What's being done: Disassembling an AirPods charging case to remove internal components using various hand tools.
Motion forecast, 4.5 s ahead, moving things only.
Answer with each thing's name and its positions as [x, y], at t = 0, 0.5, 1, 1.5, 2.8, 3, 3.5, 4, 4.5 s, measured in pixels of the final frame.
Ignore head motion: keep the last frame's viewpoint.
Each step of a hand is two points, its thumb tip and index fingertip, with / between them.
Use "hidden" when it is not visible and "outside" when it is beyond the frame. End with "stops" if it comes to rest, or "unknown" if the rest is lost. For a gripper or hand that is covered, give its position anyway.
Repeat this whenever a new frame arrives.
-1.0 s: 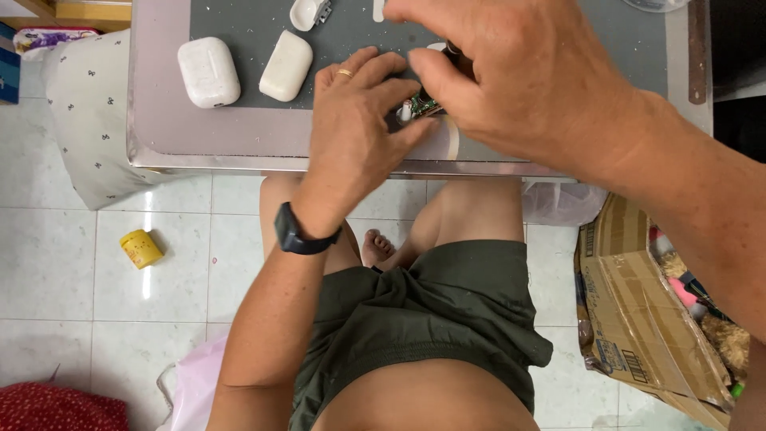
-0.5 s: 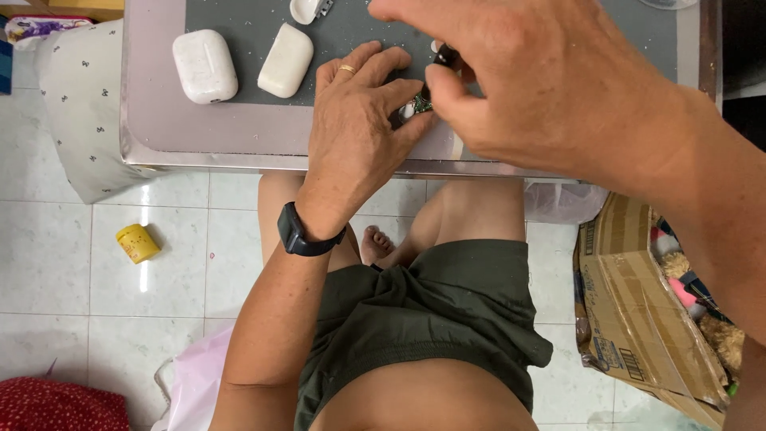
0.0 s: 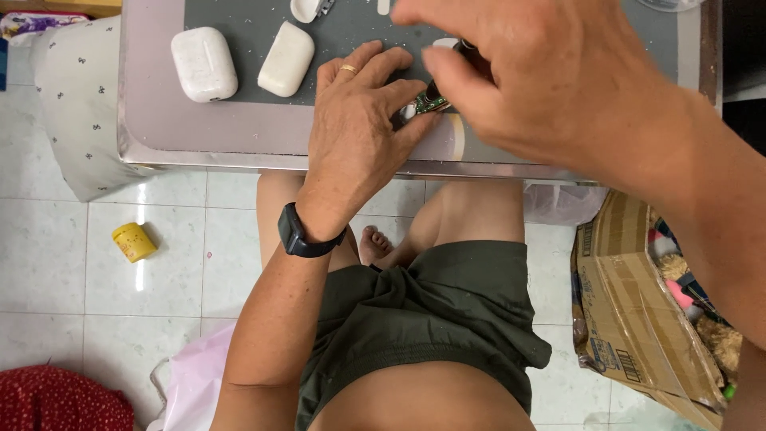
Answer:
black precision screwdriver: [455, 60] [450, 58] [442, 72] [449, 63] [462, 67] [437, 84] [440, 78] [454, 66] [438, 87]
left hand: [439, 112]/[424, 100] [436, 113]/[422, 100] [431, 111]/[424, 105] [432, 113]/[418, 108] [425, 108]/[420, 105] [428, 107]/[413, 110] [426, 108]/[412, 115] [429, 116]/[410, 113] [430, 110]/[428, 92]
right hand: [461, 42]/[409, 15] [435, 41]/[386, 17] [427, 56]/[371, 31] [450, 52]/[398, 23] [431, 60]/[400, 27] [431, 70]/[369, 46] [438, 75]/[380, 46] [433, 55]/[395, 34] [429, 84]/[365, 50]

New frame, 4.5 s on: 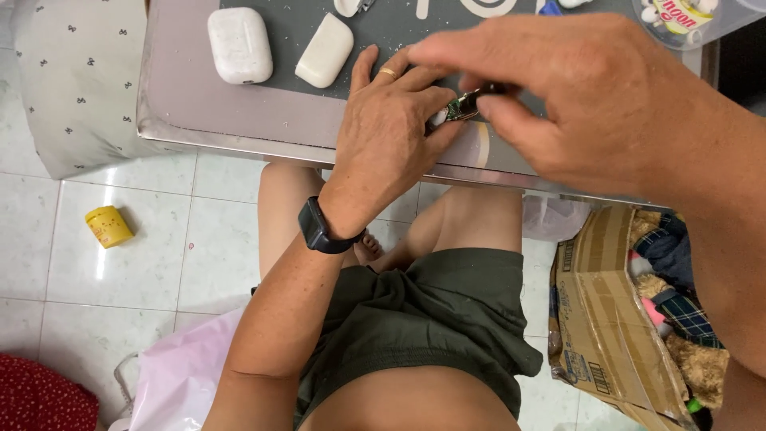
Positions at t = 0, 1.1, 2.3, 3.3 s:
black precision screwdriver: [487, 92] [508, 71] [516, 71] [507, 79]
left hand: [459, 115]/[460, 97] [461, 120]/[445, 113] [467, 114]/[457, 104] [465, 118]/[446, 117]
right hand: [478, 88]/[420, 48] [476, 59]/[462, 30] [497, 41]/[476, 53] [500, 84]/[449, 55]

